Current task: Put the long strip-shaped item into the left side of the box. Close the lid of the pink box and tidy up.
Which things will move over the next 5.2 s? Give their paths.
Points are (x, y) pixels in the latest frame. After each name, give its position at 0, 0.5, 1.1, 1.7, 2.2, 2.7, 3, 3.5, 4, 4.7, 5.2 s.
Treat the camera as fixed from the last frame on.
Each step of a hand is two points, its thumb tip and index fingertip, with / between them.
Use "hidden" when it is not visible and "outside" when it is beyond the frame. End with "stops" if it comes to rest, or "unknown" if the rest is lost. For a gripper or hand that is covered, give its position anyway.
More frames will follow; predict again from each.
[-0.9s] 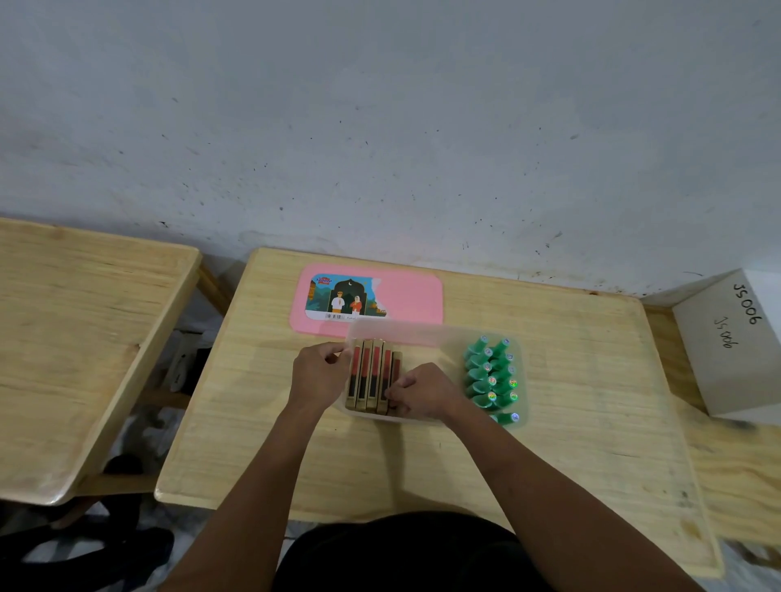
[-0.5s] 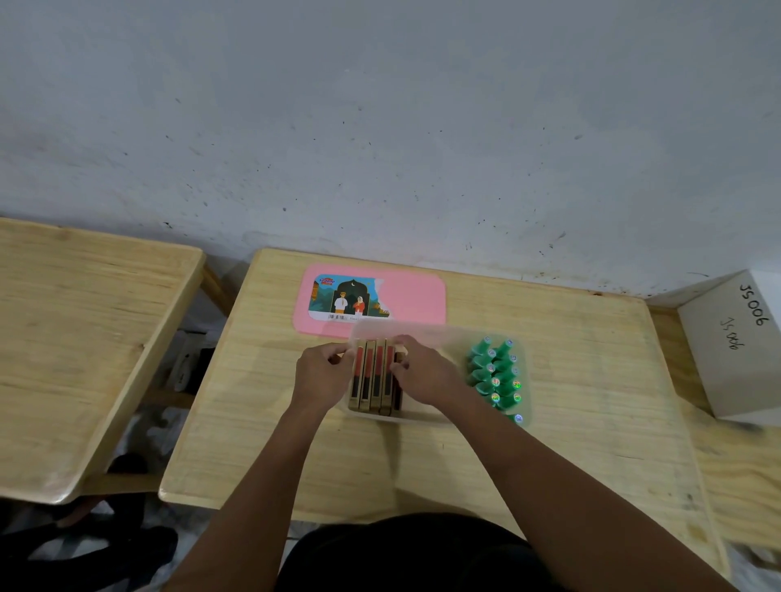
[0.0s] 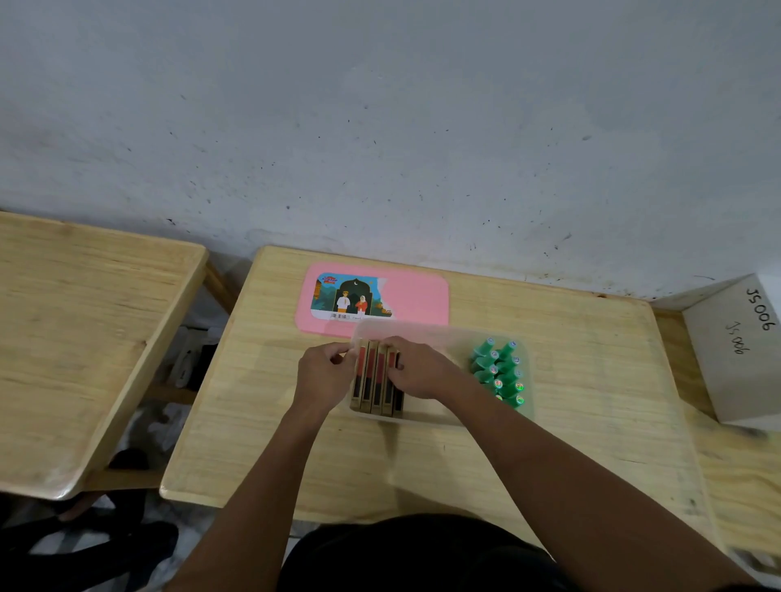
pink lid with picture sticker: (375, 300) (375, 300) (375, 300) (375, 299) (362, 286) (414, 304) (437, 369) stops
left hand: (354, 345)/(356, 343) (353, 346)/(354, 343) (353, 346)/(354, 344) (323, 306)/(296, 310) (303, 288)/(287, 295) (322, 273)/(324, 291) (346, 334)/(352, 328) (357, 348)/(359, 341) (360, 343)/(363, 338) (377, 342)/(361, 312) (390, 339)/(384, 311)
right hand: (388, 367)/(382, 342) (404, 372)/(407, 356) (418, 357)/(412, 344) (436, 305)/(447, 296) (434, 279)/(429, 284) (507, 286)/(503, 273) (526, 347)/(527, 339) (525, 353)/(514, 348) (532, 355)/(530, 347) (510, 352)/(510, 328) (498, 347)/(504, 332)

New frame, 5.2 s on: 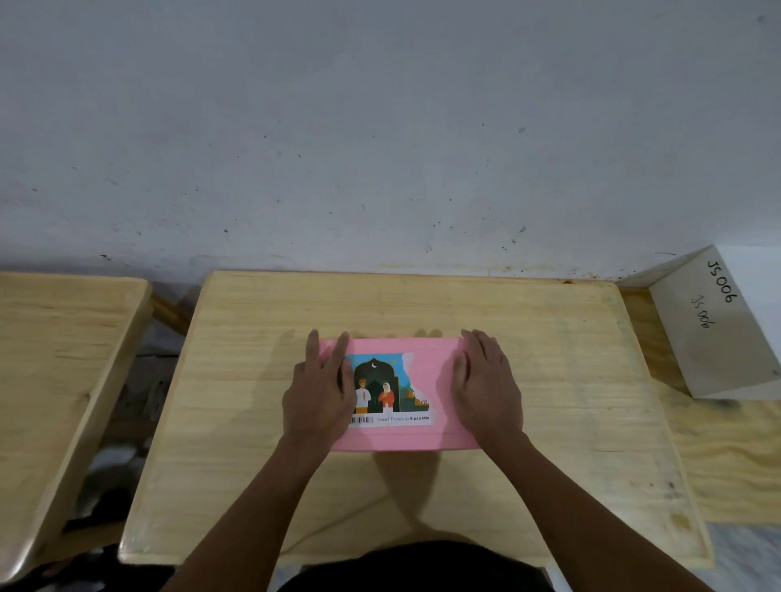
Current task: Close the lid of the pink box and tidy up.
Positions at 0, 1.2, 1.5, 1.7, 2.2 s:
pink lid with picture sticker: (399, 393) (402, 393) (407, 379) (420, 340) (427, 293)
clear plastic box: hidden (402, 405) (405, 392) (417, 358) (422, 319)
left hand: (347, 360)/(339, 331) (306, 374)/(314, 384) (310, 353)/(325, 386) (330, 318)/(343, 348) (350, 276)/(362, 297)
right hand: (462, 355)/(468, 336) (475, 367)/(495, 354) (488, 366)/(488, 382) (499, 326)/(502, 339) (502, 285)/(499, 291)

